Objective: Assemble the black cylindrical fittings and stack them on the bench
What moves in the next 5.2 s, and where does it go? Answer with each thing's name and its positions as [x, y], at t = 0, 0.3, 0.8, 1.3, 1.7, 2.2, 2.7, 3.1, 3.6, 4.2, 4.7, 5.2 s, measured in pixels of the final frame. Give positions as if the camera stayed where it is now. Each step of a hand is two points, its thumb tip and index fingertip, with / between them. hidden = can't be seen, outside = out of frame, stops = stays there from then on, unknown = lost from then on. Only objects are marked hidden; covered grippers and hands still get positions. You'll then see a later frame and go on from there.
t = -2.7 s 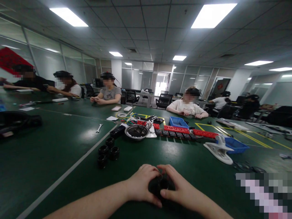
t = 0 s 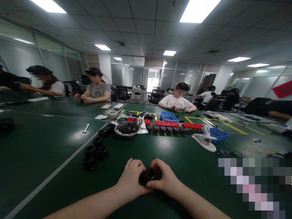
left hand: [152, 192]/[146, 176] [147, 191]/[150, 172] [149, 183]/[152, 167] [150, 180]/[150, 164] [150, 187]/[153, 171] [150, 182]/[150, 160] [149, 185]/[152, 169] [149, 181]/[149, 167] [150, 190]/[151, 171] [150, 188]/[151, 170] [149, 184]/[149, 169] [151, 192]/[150, 174]
right hand: [148, 187]/[152, 170] [154, 184]/[147, 164] [157, 188]/[151, 173] [147, 189]/[149, 168] [154, 190]/[152, 177] [148, 185]/[148, 166] [152, 190]/[150, 176] [147, 186]/[149, 171] [152, 192]/[152, 176] [154, 189]/[151, 179] [146, 187]/[151, 174] [149, 193]/[153, 178]

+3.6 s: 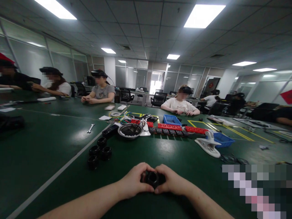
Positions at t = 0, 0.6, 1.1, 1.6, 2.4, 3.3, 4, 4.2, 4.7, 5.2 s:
left hand: [153, 193]/[154, 174] [152, 191]/[154, 173] [152, 187]/[152, 172] [154, 195]/[153, 177] [152, 192]/[152, 174] [151, 186]/[151, 171] [152, 190]/[150, 173] [153, 189]/[151, 174] [152, 190]/[151, 174] [153, 193]/[153, 176]
right hand: [155, 195]/[154, 180] [157, 193]/[154, 182] [149, 190]/[153, 177] [151, 197]/[156, 182] [151, 194]/[155, 180] [149, 186]/[155, 179] [147, 190]/[156, 181] [149, 196]/[152, 179] [150, 191]/[156, 183] [157, 194]/[154, 183]

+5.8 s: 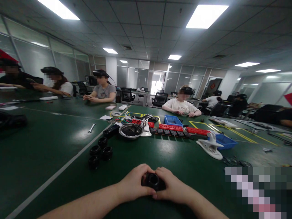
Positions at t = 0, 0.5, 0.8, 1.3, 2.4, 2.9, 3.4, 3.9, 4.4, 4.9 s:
left hand: [155, 196]/[154, 178] [154, 194]/[152, 177] [154, 195]/[154, 177] [152, 190]/[152, 174] [152, 187]/[155, 177] [151, 185]/[153, 174] [151, 188]/[152, 175] [153, 190]/[153, 177] [153, 190]/[151, 175] [156, 191]/[154, 175]
right hand: [154, 200]/[153, 182] [148, 199]/[156, 182] [155, 203]/[154, 184] [149, 191]/[156, 182] [156, 197]/[156, 184] [148, 195]/[153, 177] [150, 193]/[156, 181] [156, 197]/[154, 183] [150, 192]/[155, 181] [153, 192]/[155, 181]

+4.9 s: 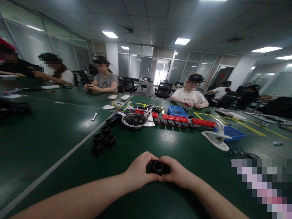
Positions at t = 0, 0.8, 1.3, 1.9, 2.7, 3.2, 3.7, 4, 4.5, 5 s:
left hand: [161, 179]/[158, 164] [159, 174]/[158, 160] [158, 173]/[161, 159] [160, 178]/[159, 163] [159, 174]/[158, 156] [156, 172]/[161, 161] [158, 172]/[161, 161] [158, 175]/[162, 164] [158, 172]/[160, 162] [157, 172]/[156, 163]
right hand: [158, 179]/[159, 170] [156, 175]/[160, 169] [158, 177]/[156, 165] [154, 185]/[158, 167] [156, 178]/[157, 159] [158, 182]/[161, 168] [160, 181]/[158, 166] [160, 182]/[161, 170] [159, 181]/[157, 167] [152, 180]/[160, 167]

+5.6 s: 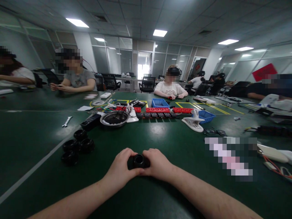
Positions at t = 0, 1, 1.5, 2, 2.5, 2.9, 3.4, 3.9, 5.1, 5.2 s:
left hand: [141, 169]/[137, 159] [140, 166]/[139, 157] [140, 165]/[141, 156] [140, 165]/[143, 153] [140, 164]/[139, 154] [140, 164]/[142, 153] [139, 165]/[140, 154] [139, 165]/[141, 154] [139, 164]/[142, 151] [140, 164]/[143, 152]
right hand: [138, 174]/[144, 163] [136, 176]/[142, 159] [139, 171]/[144, 161] [142, 174]/[141, 159] [137, 170]/[144, 159] [144, 170]/[142, 161] [137, 174]/[141, 158] [140, 173]/[144, 161] [141, 175]/[139, 158] [144, 173]/[140, 160]

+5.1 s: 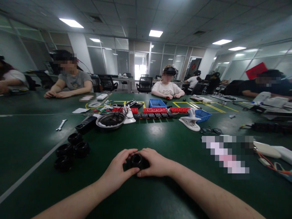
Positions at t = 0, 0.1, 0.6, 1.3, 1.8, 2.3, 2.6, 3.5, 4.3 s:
right hand: [138, 178]/[136, 160] [141, 176]/[137, 162] [133, 178]/[139, 160] [133, 175]/[140, 161] [142, 174]/[138, 163] [134, 177]/[139, 160] [140, 175]/[141, 163] stops

